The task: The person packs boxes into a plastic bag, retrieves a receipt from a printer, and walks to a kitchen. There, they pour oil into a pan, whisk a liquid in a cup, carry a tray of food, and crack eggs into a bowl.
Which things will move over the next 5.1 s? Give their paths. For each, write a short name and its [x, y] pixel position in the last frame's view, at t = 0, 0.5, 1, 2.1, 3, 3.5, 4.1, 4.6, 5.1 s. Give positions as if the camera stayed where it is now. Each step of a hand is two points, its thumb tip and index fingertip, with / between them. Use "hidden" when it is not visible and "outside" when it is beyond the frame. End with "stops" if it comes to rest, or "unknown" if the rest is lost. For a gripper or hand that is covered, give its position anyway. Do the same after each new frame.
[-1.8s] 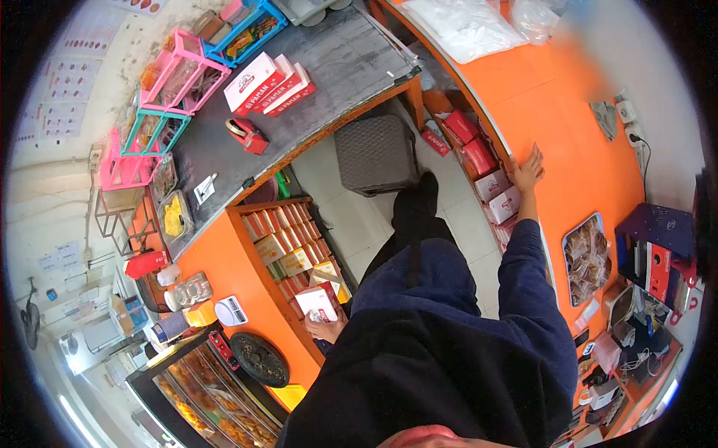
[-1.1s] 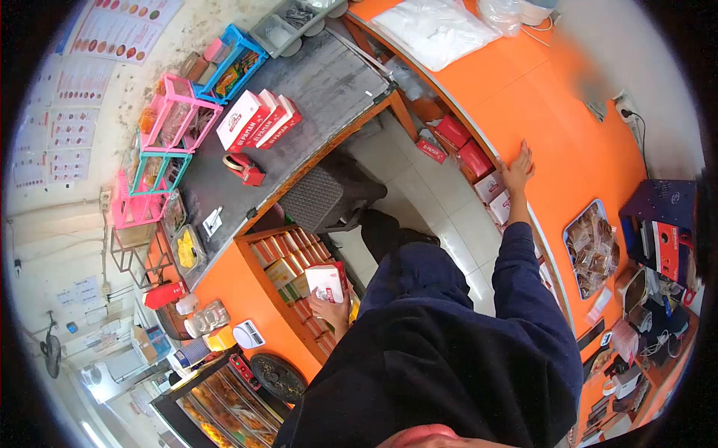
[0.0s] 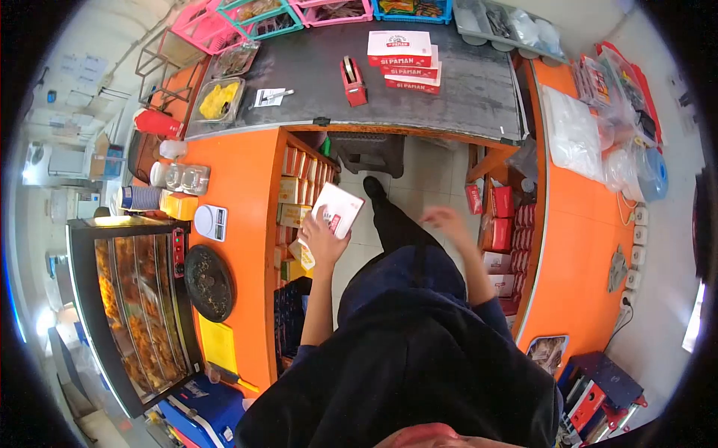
white and red food box: [335, 211] [362, 154] [417, 25] [424, 29] [424, 30] [423, 31] [425, 31] [420, 34] [415, 37]
left hand: [347, 228]/[322, 204] [367, 176]/[347, 138] [409, 56]/[418, 9] [413, 42]/[430, 17] [415, 42]/[429, 17] [412, 44]/[428, 18] [417, 44]/[428, 18] [431, 50]/[446, 24] [410, 43]/[427, 24]
right hand: [437, 213]/[430, 215] [373, 176]/[389, 155] [483, 125]/[482, 118] [592, 154]/[591, 147] [589, 149]/[589, 142] [579, 149]/[584, 139] [590, 145]/[592, 139] [577, 153]/[594, 157] [583, 155]/[601, 147]

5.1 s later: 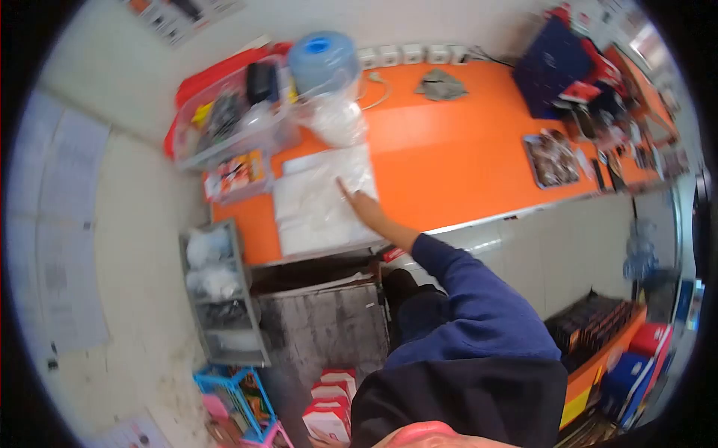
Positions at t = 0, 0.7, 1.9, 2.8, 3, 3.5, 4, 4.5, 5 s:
clear plastic carrier bag: [334, 202] [322, 184] [445, 336] [449, 321] [461, 332] [480, 316] [560, 341] [550, 331] [505, 383]
left hand: [332, 423]/[305, 419] [337, 396]/[305, 391] [464, 368]/[455, 364] [474, 359]/[465, 361] [476, 359]/[466, 363] [525, 304]/[514, 298] [543, 383]/[526, 349] [520, 369]/[520, 366] [499, 395]/[492, 399]
right hand: [357, 200]/[339, 177] [322, 80]/[265, 74] [414, 261]/[406, 255] [399, 249]/[391, 244] [399, 258]/[396, 247] [457, 322]/[451, 322] [583, 327]/[572, 305] [549, 322]/[551, 318] [540, 324]/[537, 315]

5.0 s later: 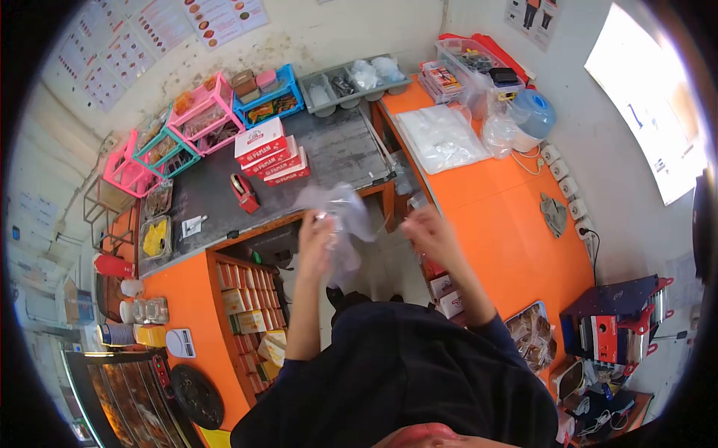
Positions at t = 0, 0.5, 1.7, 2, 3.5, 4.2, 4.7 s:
white and red food box: [259, 141] [259, 141] [259, 141] [259, 141] [257, 137] [324, 165] [339, 162]
clear plastic carrier bag: [337, 224] [351, 222] [370, 274] [347, 287] [331, 165] stops
left hand: [325, 214]/[319, 212] [282, 227]/[274, 218] [319, 309]/[321, 303] [286, 332]/[290, 323] [319, 191]/[301, 183] [322, 190]/[293, 178] [324, 195]/[300, 181]
right hand: [413, 222]/[419, 223] [418, 213]/[422, 193] [424, 252]/[418, 239] [419, 257]/[408, 256] [280, 129]/[269, 115] [328, 168]/[313, 145] [329, 171]/[329, 145]

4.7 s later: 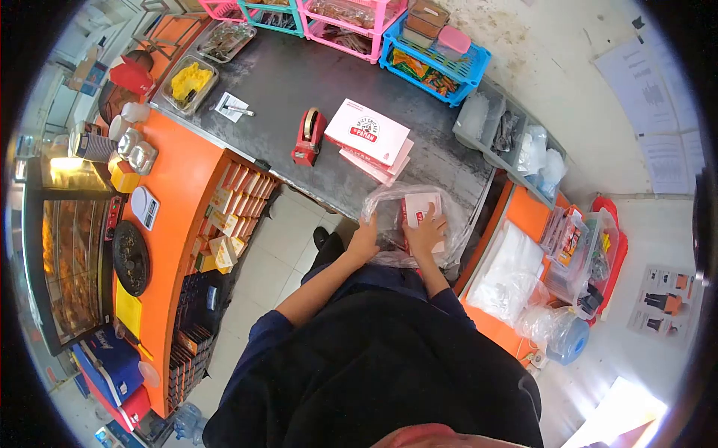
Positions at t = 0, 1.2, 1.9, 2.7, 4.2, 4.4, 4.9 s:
white and red food box: [367, 132] [392, 210] [385, 220] [386, 217] hidden hidden hidden
white and red food box: [376, 160] [376, 160] [365, 147] [428, 214] [439, 217] [445, 223] [432, 220]
white and red food box: [384, 174] [384, 174] [384, 174] [384, 174] [384, 174] [401, 220] [510, 204]
clear plastic carrier bag: [412, 225] [421, 225] [417, 226] [425, 221] [403, 217] [395, 215] [404, 223]
left hand: [378, 242]/[372, 205] [373, 243]/[367, 209] [375, 239]/[368, 210] [387, 236]/[379, 206] [379, 242]/[383, 208] [371, 242]/[374, 198] [491, 148]/[496, 121]
right hand: [406, 222]/[433, 201] [376, 218]/[395, 192] [366, 180]/[366, 128] [397, 181]/[424, 158] [472, 207]/[479, 195] [486, 236]/[479, 227] [547, 155]/[553, 158]

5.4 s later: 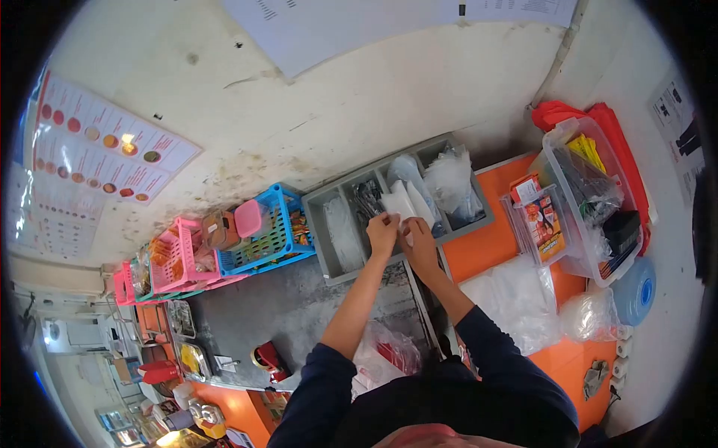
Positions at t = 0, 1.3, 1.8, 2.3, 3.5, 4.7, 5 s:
clear disposable plastic gloves: [401, 205] [402, 206] [403, 206] [405, 206] [407, 206] [357, 218] [322, 313]
left hand: [400, 213]/[395, 213] [391, 214]/[389, 215] [394, 215]/[388, 216] [386, 210]/[381, 201] [398, 207]/[393, 211] [338, 211]/[338, 215] [298, 327]/[292, 323]
right hand: [401, 229]/[408, 221] [417, 220]/[414, 214] [407, 223]/[413, 219] [420, 216]/[423, 216] [414, 218]/[419, 217] [423, 222]/[416, 216] [337, 333]/[316, 292]

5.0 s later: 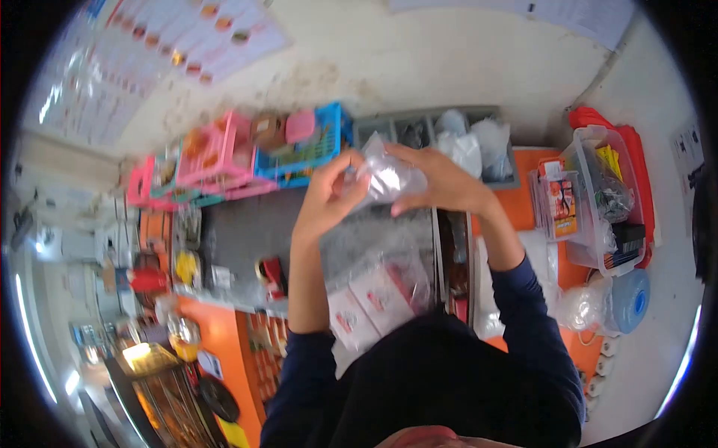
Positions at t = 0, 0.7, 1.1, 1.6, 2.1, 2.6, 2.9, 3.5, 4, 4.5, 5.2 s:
white and red food box: [381, 298] [381, 298] [381, 298] [362, 329] [381, 306] [378, 305] [378, 305] [378, 305] [400, 328] [398, 286] [378, 254]
white and red food box: [347, 320] [347, 320] [347, 320] [337, 332] [359, 309] [360, 294] stops
clear plastic carrier bag: [376, 300] [371, 293] [376, 292] [366, 314] [390, 297] [383, 299] [387, 291] [379, 305] [394, 304] [390, 269] [375, 274]
clear disposable plastic gloves: [385, 176] [323, 330] hidden hidden hidden hidden hidden hidden hidden hidden hidden
left hand: [364, 175]/[358, 172] [268, 365]/[263, 351] [269, 380]/[246, 342] [272, 375]/[250, 336] [328, 357]/[298, 319] [347, 315]/[339, 308] [349, 335]/[332, 314] [344, 314]/[337, 310] [337, 321]/[339, 308] [371, 276]/[368, 266] [366, 277]/[354, 269]
right hand: [401, 187]/[393, 144] [327, 342]/[320, 340] [346, 324]/[341, 308] [363, 362]/[361, 365] [402, 330]/[401, 275] [356, 318]/[351, 308] [376, 298]/[377, 286] [322, 348]/[309, 331] [315, 300]/[317, 298] [366, 242]/[359, 232] [375, 177]/[376, 174]

